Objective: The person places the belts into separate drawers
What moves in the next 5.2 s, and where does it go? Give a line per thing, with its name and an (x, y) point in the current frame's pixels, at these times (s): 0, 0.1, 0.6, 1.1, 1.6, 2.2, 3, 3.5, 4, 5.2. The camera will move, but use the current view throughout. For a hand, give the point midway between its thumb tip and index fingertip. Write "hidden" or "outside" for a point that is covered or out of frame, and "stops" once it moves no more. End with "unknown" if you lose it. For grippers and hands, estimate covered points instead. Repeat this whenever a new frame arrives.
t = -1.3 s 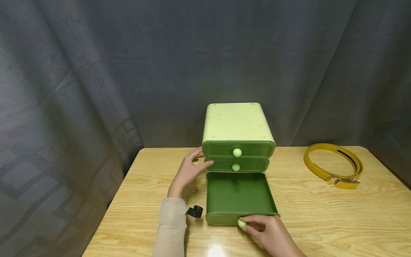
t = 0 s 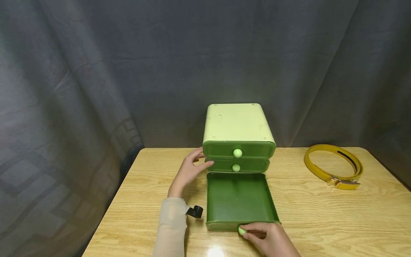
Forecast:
right hand: (242, 236) (243, 236) (243, 236) (243, 237) (249, 236) (263, 229) (288, 211) (307, 198) (322, 185) (334, 174)

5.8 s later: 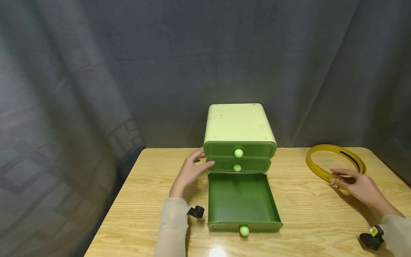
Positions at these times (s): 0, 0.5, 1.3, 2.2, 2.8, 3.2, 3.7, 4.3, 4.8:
yellow coiled belt: (335, 165) (335, 165) (336, 166) (340, 169) (334, 172) (330, 179) (322, 186) (315, 196) (306, 202)
right hand: (336, 177) (335, 180) (338, 181) (340, 177) (337, 183) (336, 191) (327, 202) (318, 212) (311, 221)

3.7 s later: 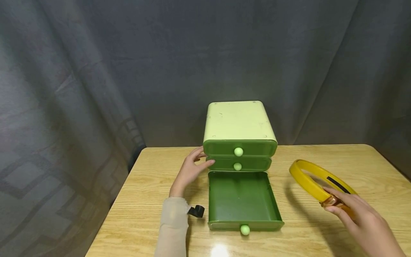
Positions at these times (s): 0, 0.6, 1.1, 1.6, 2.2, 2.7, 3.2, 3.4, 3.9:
yellow coiled belt: (323, 186) (315, 196) (306, 201) (295, 204) (281, 203) (269, 203) (258, 203) (254, 203) (246, 202)
right hand: (329, 200) (320, 211) (312, 220) (301, 225) (287, 226) (278, 225) (267, 224) (264, 225) (256, 223)

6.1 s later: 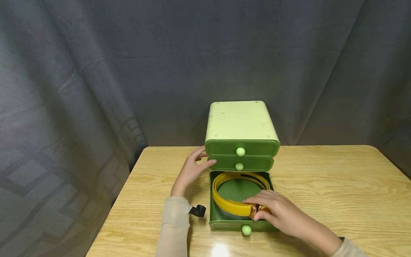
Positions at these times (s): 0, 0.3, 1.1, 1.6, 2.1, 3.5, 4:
right hand: (251, 213) (251, 214) (254, 217) (254, 218) (254, 219) (259, 226) (257, 236)

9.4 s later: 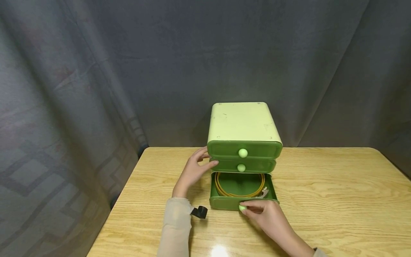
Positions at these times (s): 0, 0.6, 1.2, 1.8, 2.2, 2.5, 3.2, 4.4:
green drawer with round knob: (243, 191) (242, 189) (241, 187) (242, 185) (241, 184) (241, 183) (240, 181) (240, 178)
right hand: (243, 211) (242, 206) (242, 201) (241, 195) (241, 193) (241, 192) (241, 187) (243, 186)

